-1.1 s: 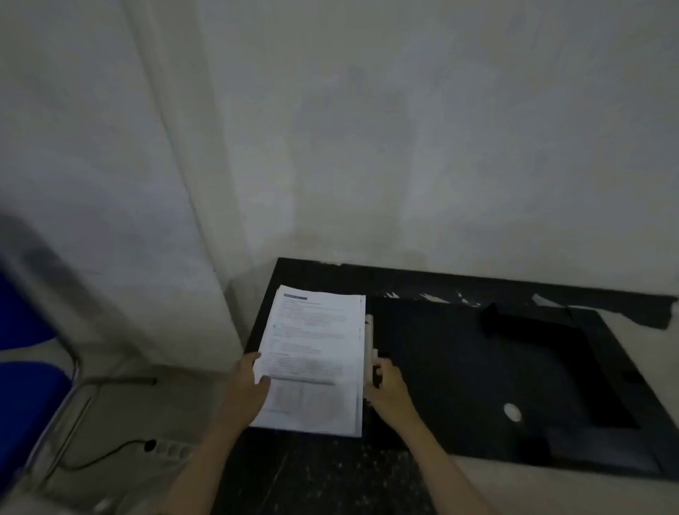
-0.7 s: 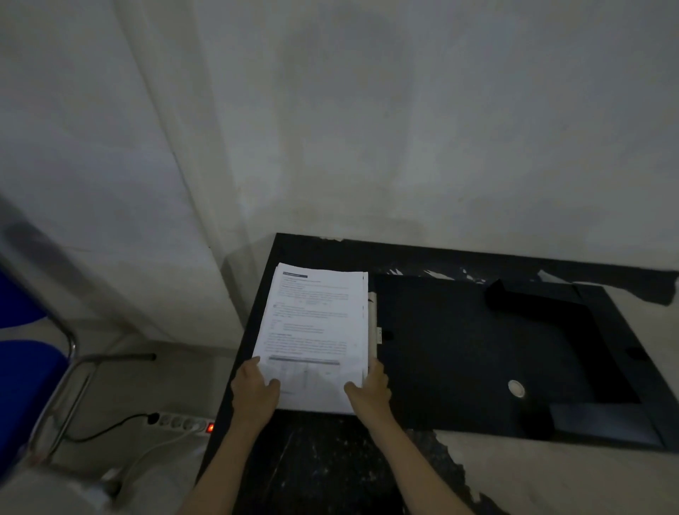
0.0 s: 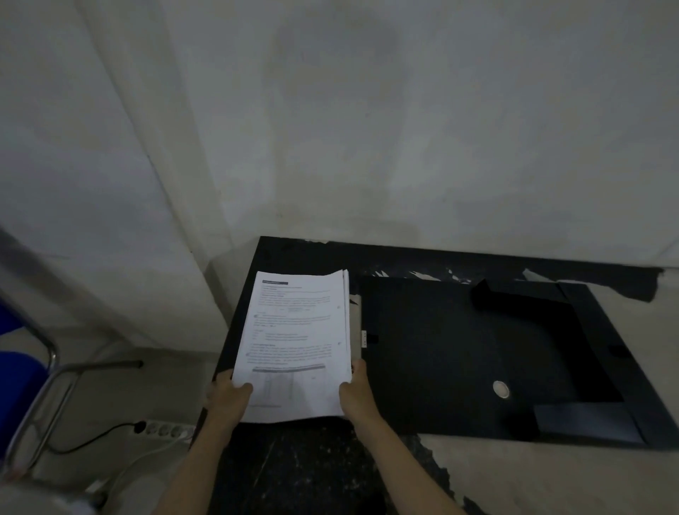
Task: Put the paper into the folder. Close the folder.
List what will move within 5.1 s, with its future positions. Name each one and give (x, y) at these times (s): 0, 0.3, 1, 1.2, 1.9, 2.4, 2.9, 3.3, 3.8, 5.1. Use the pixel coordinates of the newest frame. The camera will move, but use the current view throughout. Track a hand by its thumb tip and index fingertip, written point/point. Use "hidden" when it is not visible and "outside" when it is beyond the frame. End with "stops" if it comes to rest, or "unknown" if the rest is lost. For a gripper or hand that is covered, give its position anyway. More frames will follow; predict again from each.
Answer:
stack of white printed paper: (298, 345) (348, 333) (514, 361) (536, 363) (589, 368) (642, 363) (639, 358) (634, 368) stops
black box folder with a white label: (496, 358) (496, 358) (496, 358) (496, 358) (496, 358) (496, 358) (496, 358) (496, 358) (497, 359) (635, 371)
left hand: (251, 389)/(238, 376) (292, 371)/(276, 358) (411, 380)/(395, 348) (425, 382)/(411, 349) (465, 390)/(451, 348) (514, 388)/(509, 347) (528, 381)/(525, 358) (502, 380)/(489, 354) (396, 401)/(354, 387) (584, 362)/(605, 338)
right hand: (346, 386)/(342, 361) (388, 378)/(382, 356) (538, 393)/(533, 371) (592, 400)/(594, 374) (575, 413)/(581, 390) (586, 406)/(631, 383) (612, 410)/(631, 383) (577, 410)/(599, 384) (547, 413)/(537, 404) (627, 335)/(608, 304)

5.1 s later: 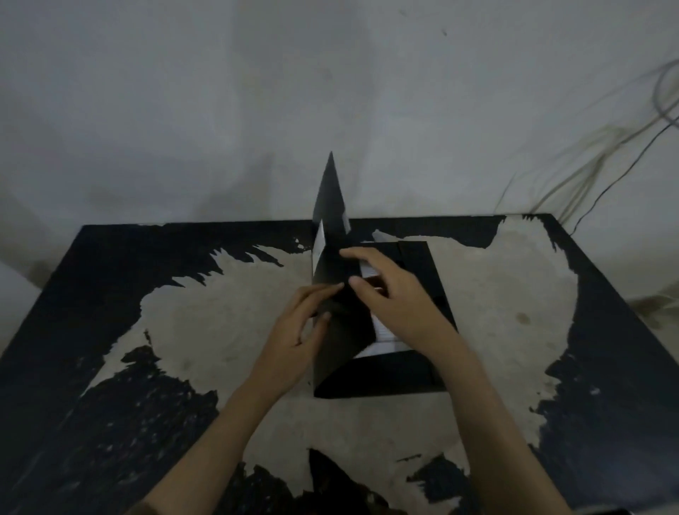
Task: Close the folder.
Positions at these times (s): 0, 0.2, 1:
black box folder with a white label: (355, 313) (391, 300) (392, 305)
left hand: (330, 311)/(344, 284) (342, 337)/(344, 299) (368, 365)/(355, 323)
right hand: (350, 278)/(337, 250) (427, 296)/(414, 258) (440, 337)/(447, 314)

